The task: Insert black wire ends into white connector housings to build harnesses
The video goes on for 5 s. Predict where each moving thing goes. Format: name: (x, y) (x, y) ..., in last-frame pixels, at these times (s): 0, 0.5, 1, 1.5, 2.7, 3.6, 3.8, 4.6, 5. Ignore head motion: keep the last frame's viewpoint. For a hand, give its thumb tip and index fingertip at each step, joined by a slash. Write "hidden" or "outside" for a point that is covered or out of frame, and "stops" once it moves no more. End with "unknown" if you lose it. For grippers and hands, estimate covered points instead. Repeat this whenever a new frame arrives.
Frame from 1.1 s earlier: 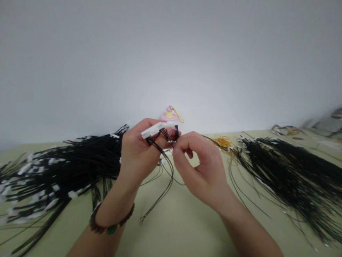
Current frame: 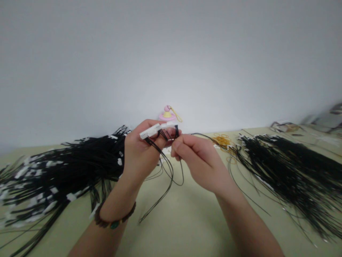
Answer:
black wire harness with white connectors: (160, 137) (160, 137) (162, 138) (169, 142) (156, 139) (153, 138) (151, 138) (148, 136) (151, 139)
left hand: (174, 133)/(169, 127) (174, 133)/(170, 127) (176, 135)/(170, 129) (175, 137)/(176, 132) (162, 121)/(170, 124) (153, 120)/(156, 122) (151, 119)/(155, 123) (147, 119)/(149, 120) (159, 120)/(162, 122)
right hand: (176, 145)/(175, 161) (174, 141)/(179, 159) (175, 144)/(175, 161) (178, 142)/(181, 158) (177, 138)/(183, 151) (170, 156)/(176, 163) (174, 142)/(178, 150) (178, 144)/(175, 140) (161, 153)/(158, 158)

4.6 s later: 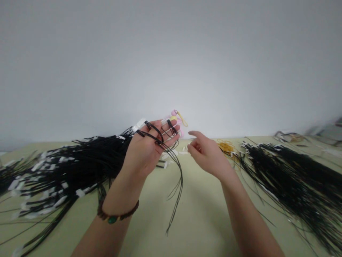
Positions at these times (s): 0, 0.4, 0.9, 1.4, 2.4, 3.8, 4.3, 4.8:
black wire harness with white connectors: (161, 138) (165, 141) (171, 142) (164, 138) (164, 143) (174, 147) (177, 147) (177, 147)
left hand: (161, 123)/(163, 124) (173, 124)/(175, 126) (183, 130)/(185, 126) (171, 124)/(171, 127) (166, 129)/(178, 126) (180, 135)/(179, 136) (184, 136)/(182, 137) (183, 136)/(182, 139)
right hand: (187, 147)/(184, 143) (174, 154)/(170, 159) (176, 154)/(174, 160) (212, 150)/(201, 144) (187, 154)/(194, 169) (183, 149)/(186, 162) (185, 148)/(189, 161) (186, 148)/(187, 160)

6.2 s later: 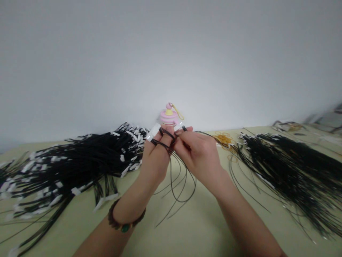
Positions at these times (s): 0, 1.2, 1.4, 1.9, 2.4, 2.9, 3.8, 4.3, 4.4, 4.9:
black wire harness with white connectors: (168, 141) (156, 137) (156, 137) (162, 136) (155, 136) (154, 135) (166, 146) (167, 145) (166, 145) (157, 136)
left hand: (175, 127)/(178, 133) (148, 122)/(151, 118) (150, 122)/(153, 118) (156, 119)/(170, 121) (150, 115)/(170, 115) (160, 120)/(167, 121) (181, 143)/(189, 131) (183, 136)/(180, 135) (182, 135)/(179, 133) (174, 126)/(169, 129)
right hand: (176, 139)/(180, 151) (175, 139)/(185, 137) (171, 144)/(173, 133) (181, 126)/(181, 138) (168, 143)/(172, 153) (170, 146)/(175, 139) (180, 139)/(183, 143) (179, 131)/(181, 139) (185, 127)/(186, 130) (166, 149)/(164, 151)

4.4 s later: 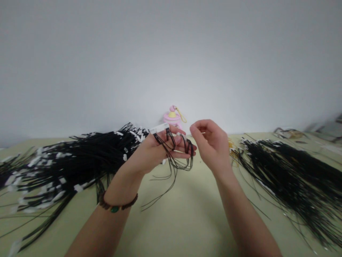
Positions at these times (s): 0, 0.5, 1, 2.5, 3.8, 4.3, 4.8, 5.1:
black wire harness with white connectors: (172, 146) (163, 137) (161, 135) (159, 134) (169, 142) (169, 142) (171, 144) (172, 145)
left hand: (187, 137)/(184, 135) (180, 129)/(174, 131) (168, 124)/(167, 122) (166, 119)/(162, 119) (184, 138)/(178, 130) (182, 138)/(178, 130) (179, 138)/(181, 135) (182, 142)/(182, 140)
right hand: (190, 130)/(190, 133) (172, 150)/(169, 152) (171, 152)/(172, 164) (177, 154)/(172, 150) (204, 133)/(204, 121) (194, 136)/(190, 130) (191, 136)/(183, 131) (189, 137)/(178, 137)

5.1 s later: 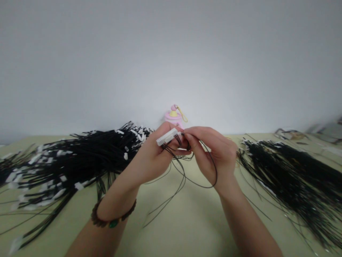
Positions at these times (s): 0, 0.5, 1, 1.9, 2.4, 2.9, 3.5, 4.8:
black wire harness with white connectors: (174, 144) (176, 145) (170, 138) (161, 132) (162, 131) (170, 137) (167, 136) (167, 143)
left hand: (184, 141)/(184, 140) (190, 144)/(186, 141) (181, 128)/(178, 129) (164, 119)/(162, 120) (169, 118)/(166, 121) (178, 136)/(180, 133) (176, 125)/(172, 129) unknown
right hand: (191, 137)/(181, 137) (188, 137)/(180, 141) (192, 130)/(185, 135) (176, 144)/(173, 148) (181, 141)/(177, 139) (175, 144)/(170, 141) (170, 153)/(166, 151) (227, 120)/(231, 109)

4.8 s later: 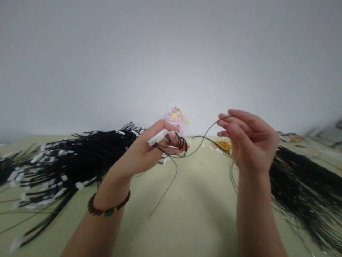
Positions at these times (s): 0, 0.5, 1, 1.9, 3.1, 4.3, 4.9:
black wire harness with white connectors: (169, 143) (168, 145) (169, 146) (171, 146) (173, 146) (159, 134) (160, 132)
right hand: (227, 123)/(231, 112) (246, 117)/(249, 108) (201, 136)/(201, 127) (198, 137)/(198, 127) (185, 138)/(180, 143) (179, 143)/(174, 143) (174, 171)/(169, 164)

